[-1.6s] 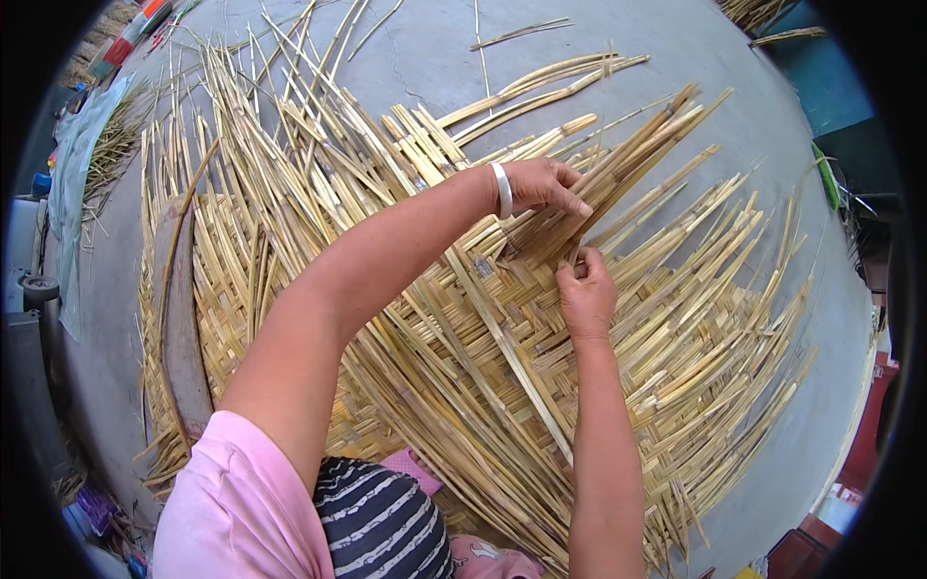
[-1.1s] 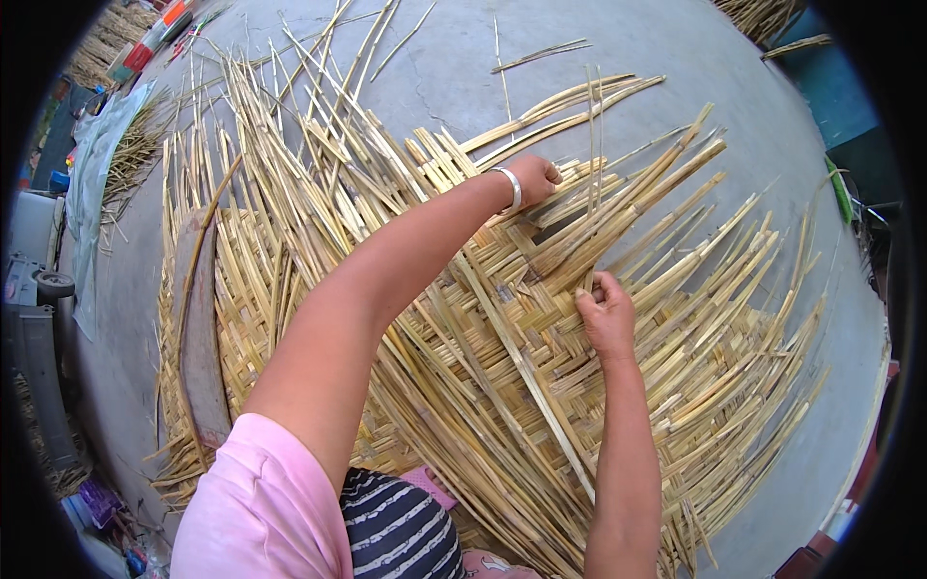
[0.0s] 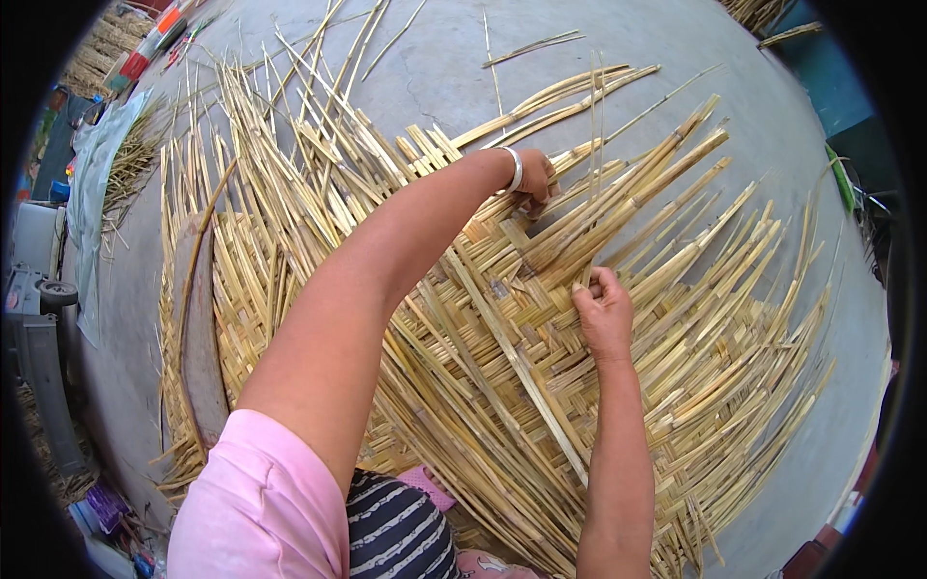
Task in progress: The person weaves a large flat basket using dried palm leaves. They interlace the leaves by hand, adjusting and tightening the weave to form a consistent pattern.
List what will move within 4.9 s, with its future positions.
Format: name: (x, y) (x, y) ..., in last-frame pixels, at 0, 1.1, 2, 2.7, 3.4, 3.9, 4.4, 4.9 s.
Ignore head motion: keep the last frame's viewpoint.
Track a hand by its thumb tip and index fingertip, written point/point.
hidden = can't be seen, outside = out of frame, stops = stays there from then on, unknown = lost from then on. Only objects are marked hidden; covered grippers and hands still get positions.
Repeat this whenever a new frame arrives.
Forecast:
left hand: (544, 202)/(550, 199) (559, 208)/(557, 195) (554, 209)/(559, 202) (570, 176)/(555, 178) (555, 183)/(554, 174) (565, 187)/(559, 182) (547, 142)/(554, 162) (569, 164)/(566, 165)

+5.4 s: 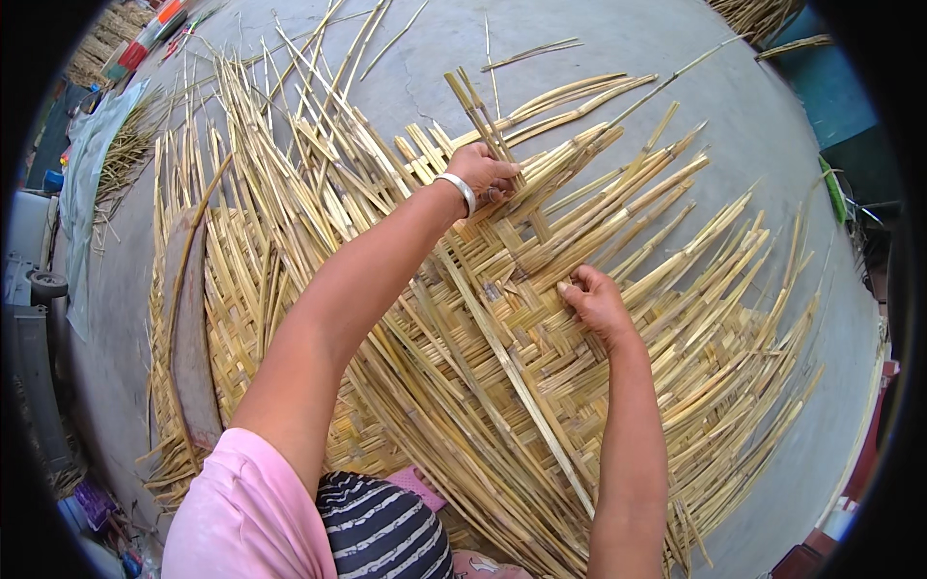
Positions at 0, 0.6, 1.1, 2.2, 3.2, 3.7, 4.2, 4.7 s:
long pale dried leaf strip: (511, 371) (511, 371) (511, 371) (511, 371) (511, 371) (528, 381) (529, 379) (729, 465)
left hand: (518, 166)/(509, 163) (495, 179)/(483, 182) (507, 189)/(498, 170) (493, 201)/(480, 183) (504, 260)/(518, 226) (493, 357)/(497, 334) (501, 347)/(483, 330) (566, 455)/(578, 442)
right hand: (560, 287)/(564, 286) (562, 286)/(570, 279) (559, 312)/(564, 290) (552, 319)/(558, 293) (537, 430)/(553, 406) (561, 445)/(566, 431) (563, 454)/(566, 449) (746, 475)/(736, 469)

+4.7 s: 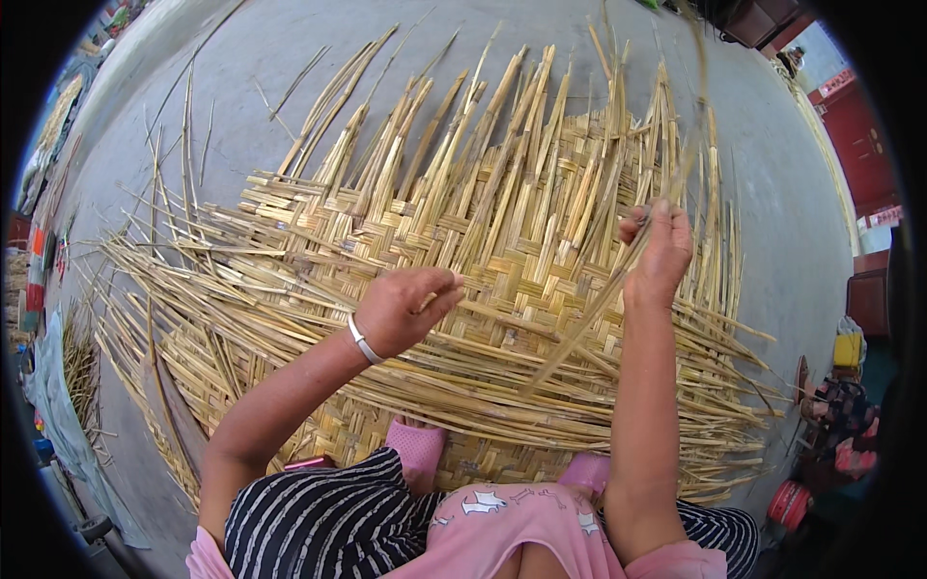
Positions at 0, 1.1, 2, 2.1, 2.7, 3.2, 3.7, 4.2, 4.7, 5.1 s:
long pale dried leaf strip: (659, 224) (476, 258) (591, 130) (654, 151) (689, 249) (676, 235) (676, 239) (666, 215) (647, 187) (649, 191)
left hand: (454, 300)/(452, 283) (383, 244)/(396, 239) (493, 178)/(490, 194) (543, 204)/(530, 213) (589, 196)/(568, 184) (631, 123)/(627, 138) (638, 117)/(636, 116) (584, 151)/(590, 182) (604, 217)/(589, 216) (575, 176)/(570, 177)
right hand: (661, 206)/(646, 209) (542, 239)/(544, 244) (675, 264)/(671, 271) (672, 260)/(667, 266) (682, 302)/(677, 309) (666, 298)/(661, 303) (664, 296)/(660, 303) (652, 259)/(645, 263) (629, 236)/(625, 230) (646, 226)/(659, 212)

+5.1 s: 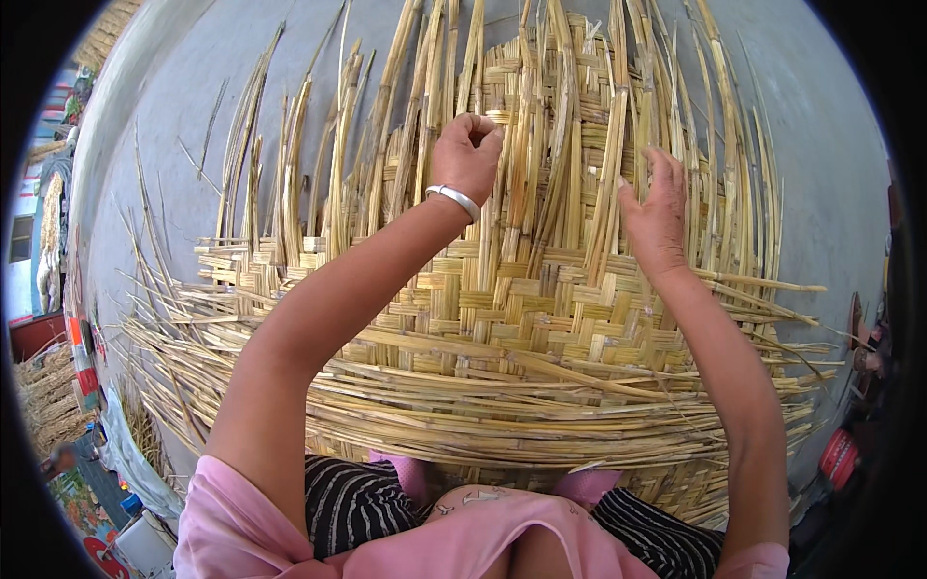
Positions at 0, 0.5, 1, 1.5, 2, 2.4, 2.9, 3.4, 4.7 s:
left hand: (504, 133)/(499, 135) (542, 233)/(536, 229) (540, 252)/(522, 262) (535, 247)/(522, 255) (517, 245)/(517, 250) (521, 260)/(516, 268) (515, 290)/(521, 279) (517, 286)/(519, 273) (530, 280)/(516, 272)
right hand: (625, 180)/(642, 155) (568, 214)/(570, 208) (540, 202)/(545, 207) (538, 214)/(548, 219) (533, 246)/(549, 251) (543, 273)/(548, 275) (537, 250)/(548, 251) stops

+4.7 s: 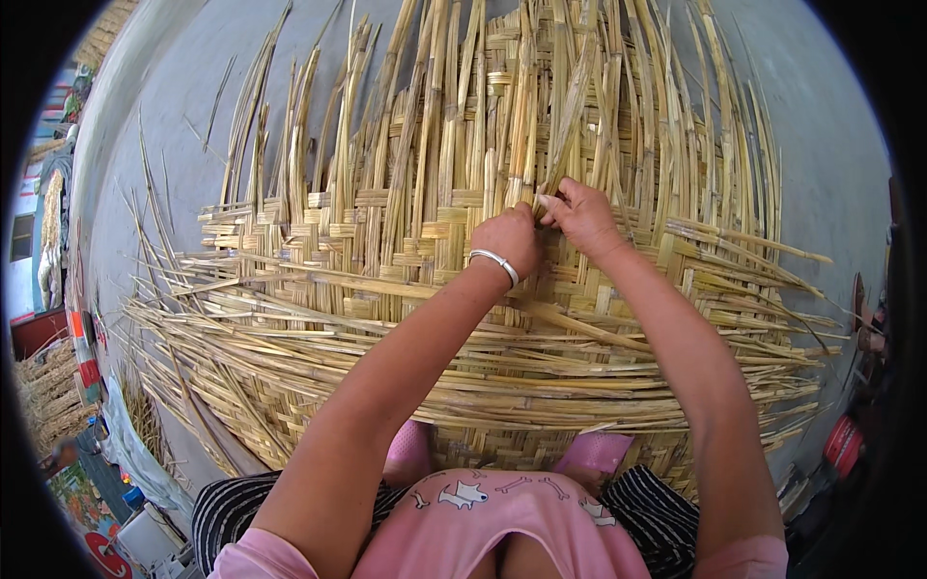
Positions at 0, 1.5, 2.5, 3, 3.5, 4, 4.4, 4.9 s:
left hand: (534, 234)/(520, 227) (532, 237)/(522, 228) (547, 139)/(536, 142) (564, 171)/(558, 166) (542, 165)/(537, 166) (551, 176)/(546, 174) (542, 181)/(539, 177) (526, 174)/(525, 170)
right hand: (542, 199)/(554, 207) (539, 201)/(551, 208) (538, 201)/(544, 193) (546, 200)/(549, 205) (540, 204)/(544, 199) (538, 219)/(542, 215) stops

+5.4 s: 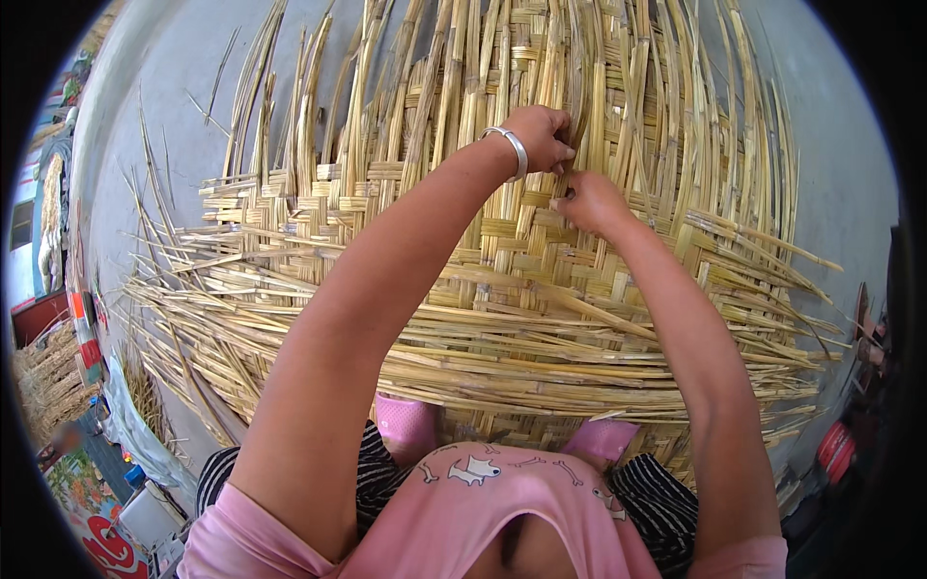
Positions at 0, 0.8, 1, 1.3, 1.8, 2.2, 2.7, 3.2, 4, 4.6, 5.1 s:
long pale dried leaf strip: hidden (634, 99) (634, 99) (638, 94) (654, 59) (640, 58) (632, 79) (632, 87) (596, 90) (567, 142) (579, 150)
left hand: (569, 154)/(563, 150) (564, 148)/(549, 140) (559, 148)/(546, 137) (558, 130)/(538, 114) (557, 116)/(537, 108) (560, 112)/(546, 115) (550, 112)/(544, 113) (538, 78)/(550, 88) (547, 29)/(548, 37) (428, 65)/(452, 81) (530, 115)/(532, 111)
right hand: (555, 204)/(566, 197) (648, 166)/(661, 146) (630, 180)/(645, 168) (640, 159)/(632, 167) (647, 125)/(638, 122) (632, 117)/(624, 111) (630, 111)/(619, 108) (630, 108)/(616, 107) (626, 128)/(616, 127) (637, 169)/(646, 178) (639, 172)/(650, 182)

